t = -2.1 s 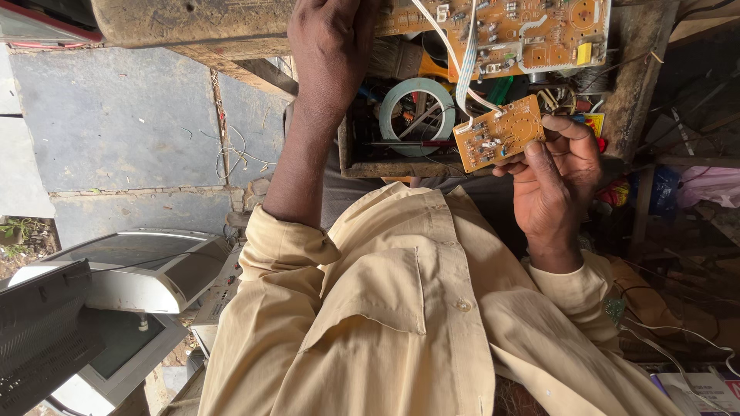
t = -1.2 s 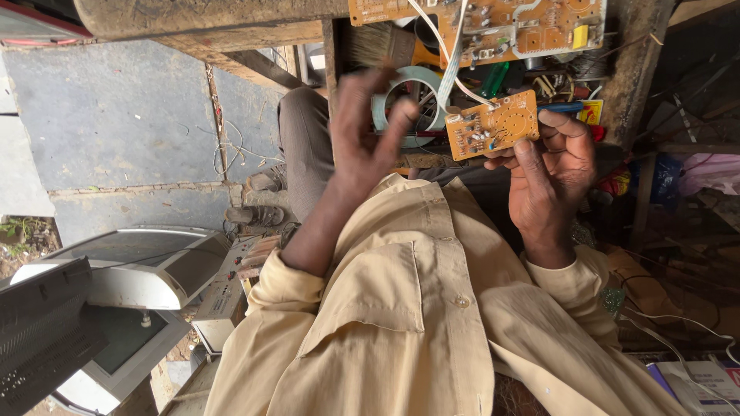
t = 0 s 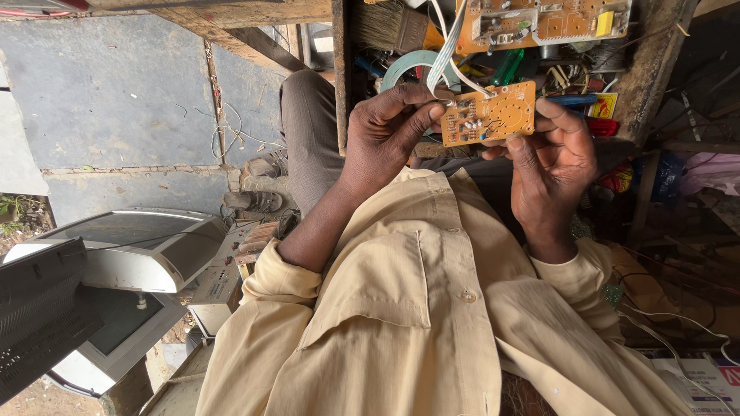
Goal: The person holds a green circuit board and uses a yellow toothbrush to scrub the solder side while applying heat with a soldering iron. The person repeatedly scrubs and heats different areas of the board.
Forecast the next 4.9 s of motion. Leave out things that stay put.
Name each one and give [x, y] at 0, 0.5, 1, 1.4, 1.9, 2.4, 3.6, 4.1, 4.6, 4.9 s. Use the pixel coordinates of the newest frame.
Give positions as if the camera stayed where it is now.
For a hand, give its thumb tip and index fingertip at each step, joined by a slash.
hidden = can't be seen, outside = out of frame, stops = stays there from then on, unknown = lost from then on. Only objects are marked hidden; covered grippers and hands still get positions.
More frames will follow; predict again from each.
small circuit board: [488, 114] [490, 112] [486, 117] [466, 124] [469, 123] [468, 124] [476, 125] [487, 125] [474, 128] [458, 123]
left hand: [436, 113]/[441, 104] [434, 112]/[438, 104] [431, 109]/[438, 87] [434, 108]/[452, 75] [437, 114]/[468, 81] [432, 112]/[467, 78] [442, 117]/[457, 80] [454, 129]/[455, 113] [446, 124]/[446, 123] [430, 121]/[435, 115]
right hand: [518, 135]/[535, 107] [512, 135]/[535, 101] [503, 143]/[525, 122] [462, 166]/[452, 172] [462, 163]/[442, 164] [457, 160]/[449, 162] [471, 158]/[487, 150] [511, 144]/[537, 117] [506, 137]/[516, 115] [508, 135]/[509, 117]

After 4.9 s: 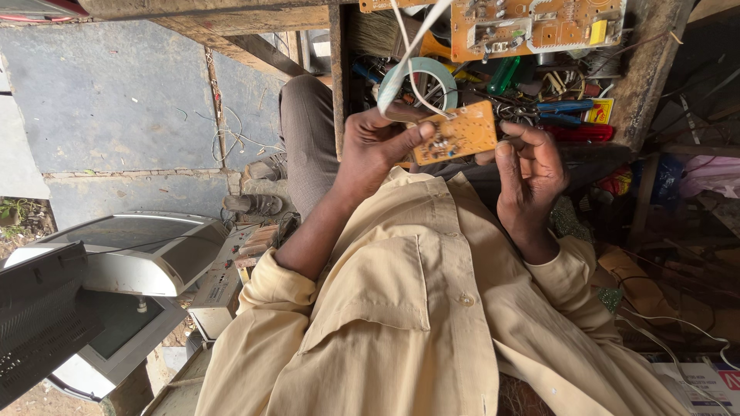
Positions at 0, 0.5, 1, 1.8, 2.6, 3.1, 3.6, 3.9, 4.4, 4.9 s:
small circuit board: [453, 133] [417, 118] [467, 169] [463, 167] [484, 200] [513, 137] [486, 221] [475, 223] [465, 221] [467, 221]
large green and orange circuit board: [520, 25] [520, 25] [520, 25] [520, 25] outside [582, 7] [545, 45] [538, 33] [521, 33] [523, 33]
left hand: [426, 130]/[431, 124] [391, 124]/[391, 125] [451, 176]/[449, 156] [452, 170]/[447, 154] [470, 212]/[472, 187] [469, 204]/[453, 159] [375, 81]/[390, 68] [360, 54]/[373, 54] [349, 50]/[364, 47] [345, 45]/[364, 46]
right hand: [503, 144]/[504, 126] [582, 97]/[591, 73] [525, 80]/[518, 76] [514, 109]/[554, 81] [493, 39]/[490, 26] [635, 128]/[674, 95] [567, 145]/[561, 127] [559, 142]/[548, 114] [536, 143]/[530, 116] [525, 151]/[521, 123]

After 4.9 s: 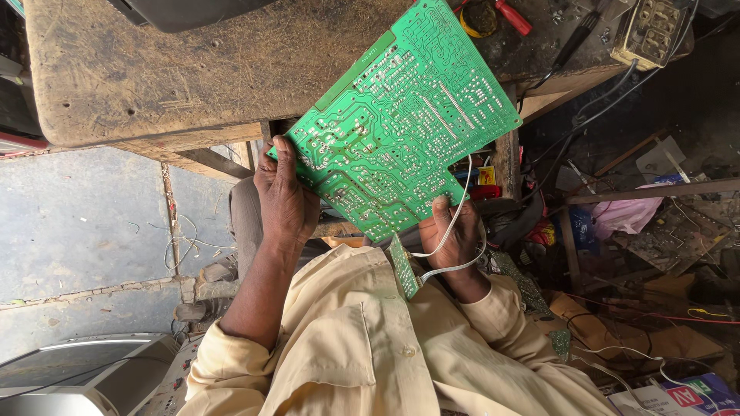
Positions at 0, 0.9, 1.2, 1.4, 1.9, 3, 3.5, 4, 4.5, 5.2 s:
right hand: [438, 201]/[431, 179] [427, 208]/[433, 180] [426, 209]/[434, 176] [427, 210]/[433, 179] [426, 209]/[428, 187] [422, 211]/[419, 195] stops

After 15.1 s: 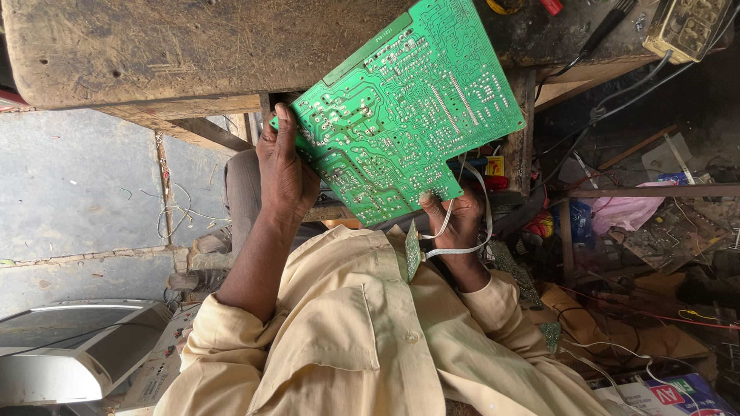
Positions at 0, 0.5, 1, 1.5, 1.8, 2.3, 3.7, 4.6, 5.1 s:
small circuit board: [413, 251] [426, 243] [464, 177] hidden hidden hidden hidden [470, 130] hidden
large green and orange circuit board: [402, 104] [385, 118] [349, 127] [359, 152] [363, 187] [370, 189] [430, 122] [596, 108] [515, 106]
left hand: [279, 108]/[301, 114] [256, 104]/[274, 116] [201, 135]/[215, 127] [217, 182]/[225, 158] [147, 294]/[237, 195] [169, 314]/[247, 192] [282, 76]/[304, 101] [348, 151]/[346, 138] [365, 127]/[377, 118]
right hand: [423, 198]/[425, 179] [442, 194]/[439, 162] [529, 157]/[521, 144] [468, 140]/[479, 127] [477, 161]/[499, 157] [494, 160]/[500, 162] [520, 119]/[521, 105] [642, 129]/[625, 126] [613, 129]/[613, 121]

